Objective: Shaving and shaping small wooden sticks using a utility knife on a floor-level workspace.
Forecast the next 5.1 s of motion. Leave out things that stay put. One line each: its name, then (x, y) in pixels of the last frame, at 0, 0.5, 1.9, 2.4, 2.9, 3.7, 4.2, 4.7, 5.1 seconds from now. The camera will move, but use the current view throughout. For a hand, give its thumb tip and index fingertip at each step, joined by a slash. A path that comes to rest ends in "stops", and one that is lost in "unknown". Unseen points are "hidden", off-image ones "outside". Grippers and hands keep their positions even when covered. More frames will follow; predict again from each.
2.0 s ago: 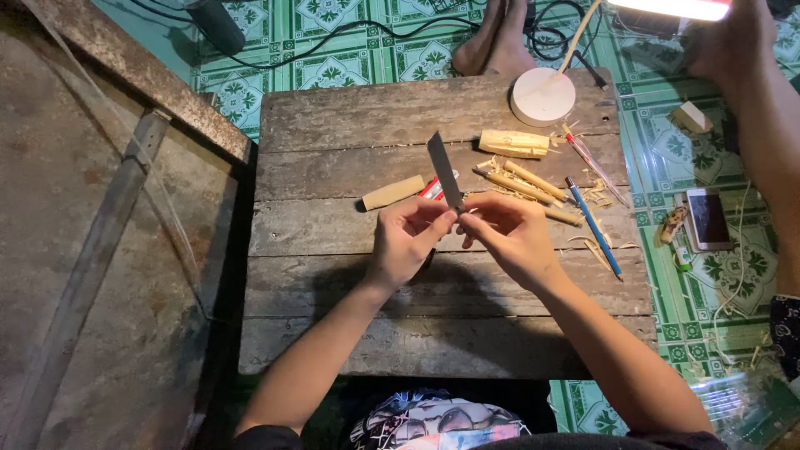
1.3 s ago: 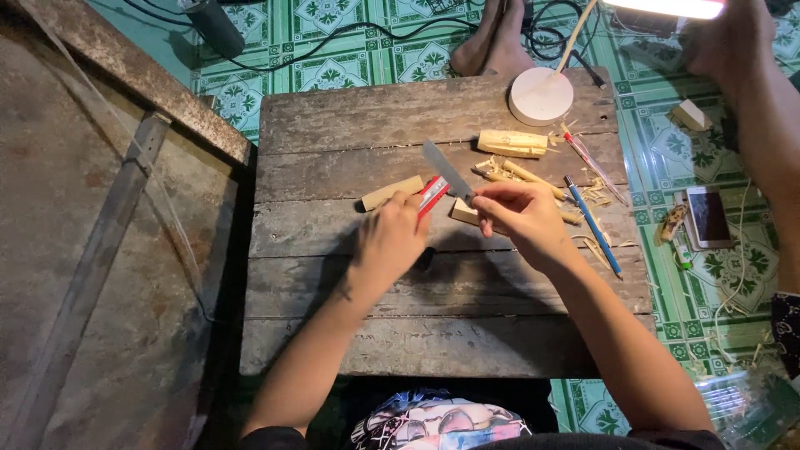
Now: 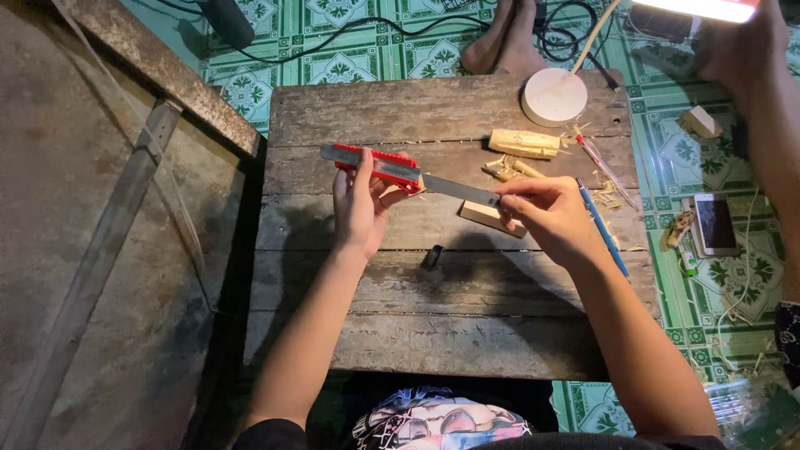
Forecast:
red utility knife handle: (372, 165) (380, 168) (419, 189) (421, 195) (423, 191) (438, 191) (433, 184) stops
gray snap-off knife blade: (459, 190) (454, 188) (441, 192) (439, 199) (432, 198) (440, 204) (439, 195) stops
left hand: (367, 147)/(371, 160) (379, 153)/(383, 162) (449, 207)/(421, 173) (459, 220)/(426, 182) (450, 220)/(439, 181) (448, 223)/(457, 184) (435, 204)/(453, 176) (440, 197)/(446, 176) (443, 199)/(450, 181)
right hand: (500, 206)/(495, 199) (498, 205)/(491, 198) (487, 203)/(487, 185) (479, 209)/(476, 199) (467, 222)/(452, 193) (451, 230)/(442, 208) (458, 236)/(456, 216) (452, 237)/(447, 209) (458, 234)/(448, 212)

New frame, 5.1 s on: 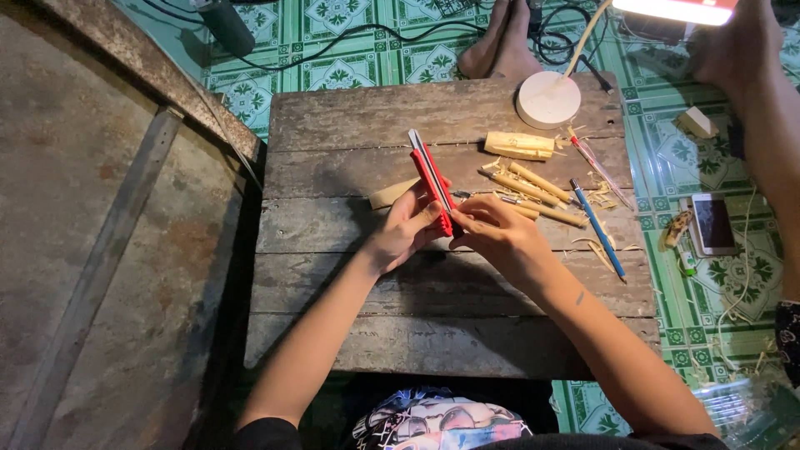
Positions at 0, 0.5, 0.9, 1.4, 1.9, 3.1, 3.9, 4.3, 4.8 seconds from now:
red utility knife handle: (432, 184) (425, 186) (426, 186) (420, 181) (423, 183) (418, 180) (425, 184) (422, 185) (414, 188)
left hand: (441, 200)/(449, 183) (433, 192)/(437, 182) (433, 192)/(437, 183) (423, 186)/(431, 175) (424, 189)/(434, 178) (419, 187)/(427, 172) (427, 200)/(440, 181) (429, 200)/(437, 178) (436, 217)/(438, 182)
right hand: (457, 235)/(447, 213) (456, 216)/(449, 205) (463, 216)/(454, 207) (461, 215)/(456, 207) (457, 214)/(455, 207) (462, 217)/(454, 218) (465, 227)/(457, 220) (462, 220)/(455, 214) (462, 220)/(454, 189)

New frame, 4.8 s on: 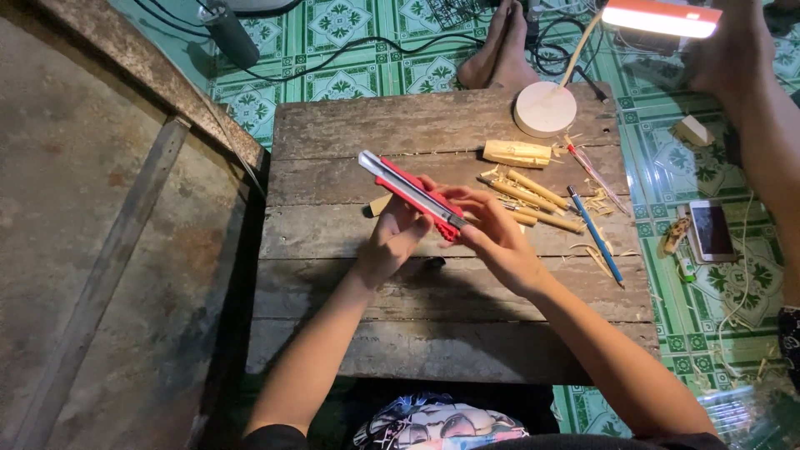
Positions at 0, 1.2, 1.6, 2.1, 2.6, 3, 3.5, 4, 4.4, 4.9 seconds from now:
red utility knife handle: (412, 194) (413, 199) (351, 171) (349, 169) (368, 175) (394, 190) (407, 207) (416, 208) (419, 206) (424, 202)
gray snap-off knife blade: (424, 200) (424, 206) (425, 209) (427, 210) (433, 216) (428, 209) (423, 214) (426, 215) (422, 211) (427, 207)
left hand: (434, 222)/(436, 189) (427, 207)/(423, 181) (362, 166)/(360, 146) (350, 165)/(351, 142) (363, 173)/(373, 150) (402, 196)/(398, 165) (422, 223)/(407, 190) (435, 226)/(421, 193) (439, 231)/(432, 197) (429, 230)/(439, 192)
right hand: (459, 225)/(452, 195) (456, 229)/(457, 257) (464, 230)/(477, 261) (465, 228)/(468, 258) (469, 233)/(471, 270) (466, 228)/(463, 263) (468, 223)/(465, 253) (462, 226)/(459, 236) (451, 233)/(439, 213) (437, 232)/(434, 229)

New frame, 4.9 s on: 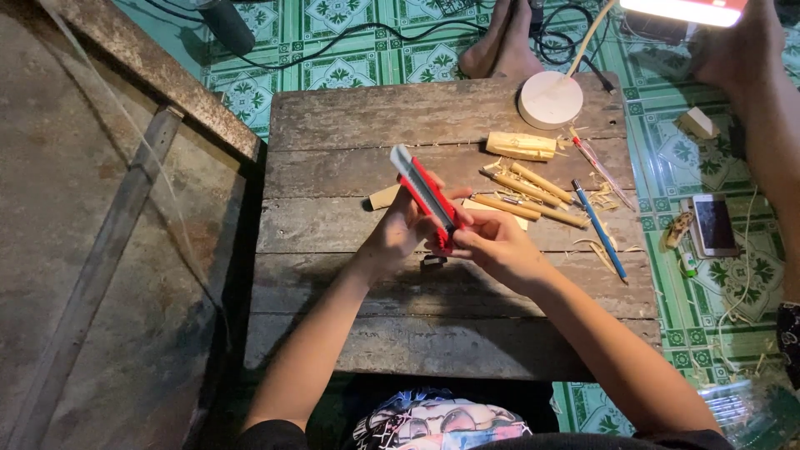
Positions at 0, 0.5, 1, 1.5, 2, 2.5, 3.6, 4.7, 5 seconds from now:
red utility knife handle: (425, 196) (463, 201) (493, 186) (495, 188) (497, 187) (485, 191) (475, 193) (485, 204) (488, 209)
gray snap-off knife blade: (429, 201) (463, 206) (491, 191) (499, 188) (502, 185) (501, 182) (485, 155) (489, 138) (499, 142)
left hand: (431, 225)/(441, 186) (454, 202)/(459, 229) (476, 245)/(484, 195) (480, 238)/(480, 196) (482, 232)/(476, 202) (479, 217)/(481, 206) (475, 251)/(484, 240) (483, 229)/(494, 247) (493, 235)/(490, 257)
right hand: (438, 227)/(435, 224) (469, 210)/(458, 193) (504, 178)/(484, 169) (502, 181)/(481, 175) (502, 184)/(484, 174) (484, 195)/(473, 179) (462, 214)/(461, 189) (485, 199)/(466, 177) (496, 192)/(483, 209)

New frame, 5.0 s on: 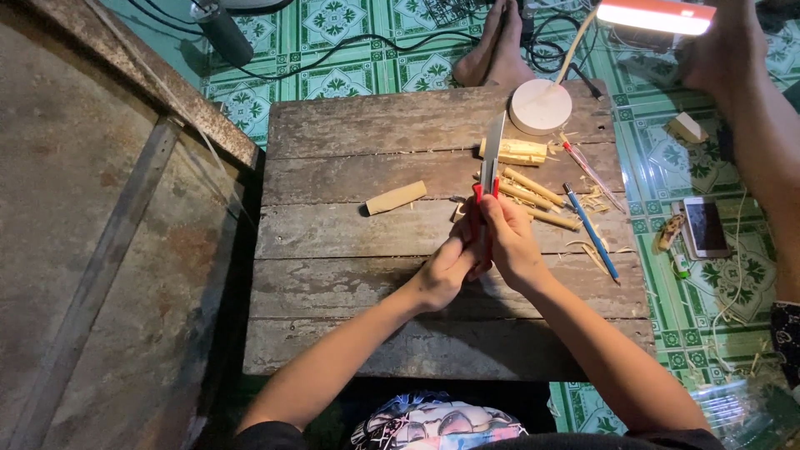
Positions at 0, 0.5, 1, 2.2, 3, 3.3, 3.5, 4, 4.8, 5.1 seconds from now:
red utility knife handle: (484, 212) (479, 210) (452, 222) (379, 189) (401, 188) (403, 189) (406, 191) (410, 193) stops
gray snap-off knife blade: (492, 148) (480, 162) (446, 180) (348, 150) (357, 166) stops
black knife end cap: hidden hidden hidden (438, 245) (459, 216) stops
left hand: (488, 238)/(486, 259) (479, 236)/(484, 250) (456, 218)/(470, 238) (377, 182)/(394, 177) (401, 193)/(411, 167) (403, 191)/(410, 168) (407, 198)/(411, 172) (423, 209)/(415, 176) (430, 204)/(420, 180) (431, 205)/(423, 181)
right hand: (491, 196)/(479, 213) (474, 210)/(457, 183) (460, 222)/(437, 207) (431, 257)/(435, 239) (456, 221)/(450, 195) (468, 214)/(464, 195) (470, 217)/(469, 200) (459, 217)/(461, 199) stops

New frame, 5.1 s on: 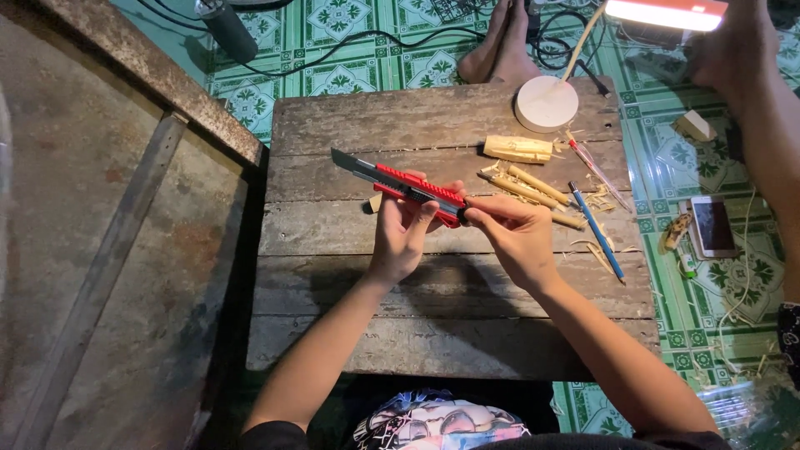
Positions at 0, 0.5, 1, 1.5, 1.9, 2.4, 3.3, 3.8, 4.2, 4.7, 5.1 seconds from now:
red utility knife handle: (415, 193) (415, 198) (418, 201) (410, 205) (405, 205) (410, 193) (407, 194) (406, 196) (405, 195) (409, 201) (403, 184)
gray snap-off knife blade: (362, 169) (363, 190) (368, 190) (360, 207) (360, 202) (356, 176) (353, 180) (349, 181) (349, 179) (350, 183) (374, 160)
left hand: (433, 203)/(425, 179) (459, 220)/(432, 187) (466, 219)/(443, 192) (453, 207)/(435, 197) (446, 194)/(433, 191) (456, 190)/(440, 179) (446, 195)/(433, 185) (439, 197)/(426, 189) (438, 194)/(425, 185) (444, 208)/(431, 198) (449, 198)/(425, 181)
right hand: (460, 210)/(465, 194) (452, 219)/(467, 190) (448, 226)/(464, 204) (442, 222)/(456, 193) (435, 226)/(448, 194) (461, 203)/(471, 182) (458, 221)/(466, 195) (452, 222)/(460, 199) (450, 221)/(456, 200) (452, 221)/(454, 204) (469, 208)/(474, 203)

